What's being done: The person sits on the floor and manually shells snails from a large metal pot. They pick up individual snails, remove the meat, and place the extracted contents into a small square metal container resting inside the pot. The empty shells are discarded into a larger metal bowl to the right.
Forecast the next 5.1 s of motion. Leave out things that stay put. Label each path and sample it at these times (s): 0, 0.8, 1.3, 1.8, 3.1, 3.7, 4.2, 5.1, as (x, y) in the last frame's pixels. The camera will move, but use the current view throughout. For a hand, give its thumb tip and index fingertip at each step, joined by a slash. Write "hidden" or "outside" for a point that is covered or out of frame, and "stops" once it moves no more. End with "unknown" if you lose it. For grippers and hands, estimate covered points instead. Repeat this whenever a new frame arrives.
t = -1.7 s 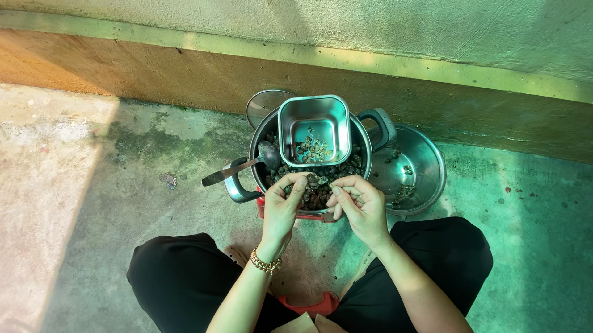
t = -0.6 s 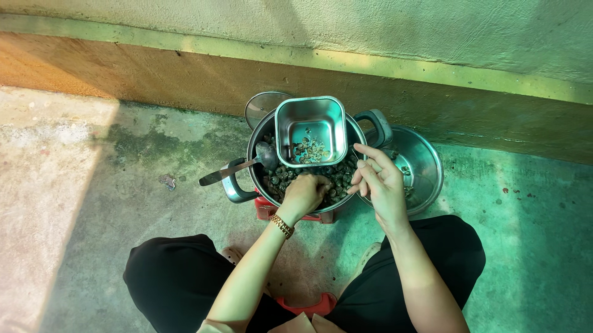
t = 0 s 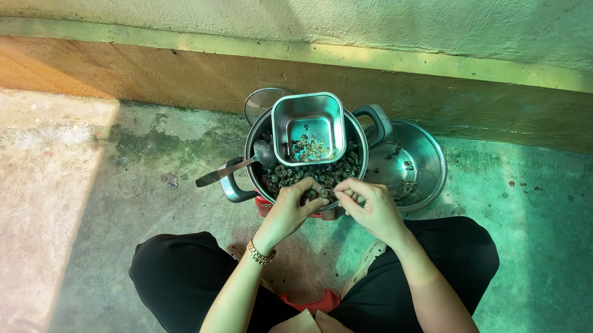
thin metal pick: (331, 191) (325, 195) (324, 190) (323, 197) (322, 186) (322, 183) (342, 154) (497, 177)
small dark snail: (322, 192) (314, 194) (315, 191) (310, 191) (300, 183) (302, 176) (282, 178) hidden
left hand: (326, 202)/(320, 197) (313, 202)/(311, 190) (312, 199)/(310, 188) (309, 198)/(307, 185) (294, 178)/(308, 197) (297, 182)/(305, 173) (275, 177)/(292, 173) (396, 168)/(395, 167)
right hand: (339, 196)/(336, 192) (334, 199)/(330, 195) (330, 197)/(328, 192) (331, 201)/(327, 200) (331, 191)/(327, 189) (332, 189)/(327, 188) (340, 157)/(338, 134) (500, 179)/(497, 162)

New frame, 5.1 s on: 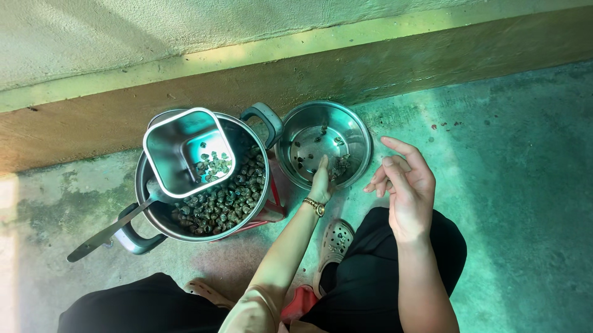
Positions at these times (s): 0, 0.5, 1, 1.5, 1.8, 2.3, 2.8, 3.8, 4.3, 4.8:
thin metal pick: (385, 158) (322, 164) (284, 168) (270, 173) (262, 182) (239, 209) (227, 221) stops
small dark snail: hidden hidden hidden hidden (215, 210) (215, 219) (223, 215) (218, 223) stops
square metal container: (189, 153) (189, 153) (189, 153) (189, 153) (189, 153) (205, 159) (200, 159) stops
left hand: (326, 156)/(328, 154) (217, 214)/(219, 204) (233, 217)/(221, 190) (239, 214)/(234, 201) (226, 213)/(223, 205) (228, 221)/(211, 203) (214, 222)/(222, 206) (213, 229)/(216, 218) stops
right hand: (386, 160)/(382, 142) (327, 168)/(319, 151) (291, 176)/(283, 161) (277, 177)/(268, 164) (263, 184)/(255, 171) (241, 211)/(234, 199) (236, 223)/(232, 221) (240, 229)/(234, 228) (239, 227)/(234, 226) (231, 227)/(229, 222)

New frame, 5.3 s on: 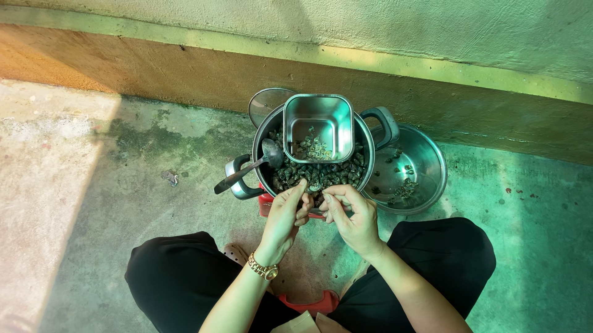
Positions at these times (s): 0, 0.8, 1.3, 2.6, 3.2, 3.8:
thin metal pick: (321, 191) (325, 189) (329, 182) (328, 180) (344, 153) (458, 170)
small dark snail: (309, 187) (305, 184) (300, 179) (318, 183) (330, 199) hidden
left hand: (301, 182)/(306, 202) (297, 180)/(306, 184) (293, 180)/(303, 175) (313, 185)/(318, 180) (324, 198)/(329, 197) (379, 183)/(381, 177)
right hand: (328, 198)/(325, 194) (334, 196)/(330, 192) (338, 188)/(334, 187) (335, 181)/(329, 181) (347, 156)/(337, 143) (468, 177)/(460, 158)

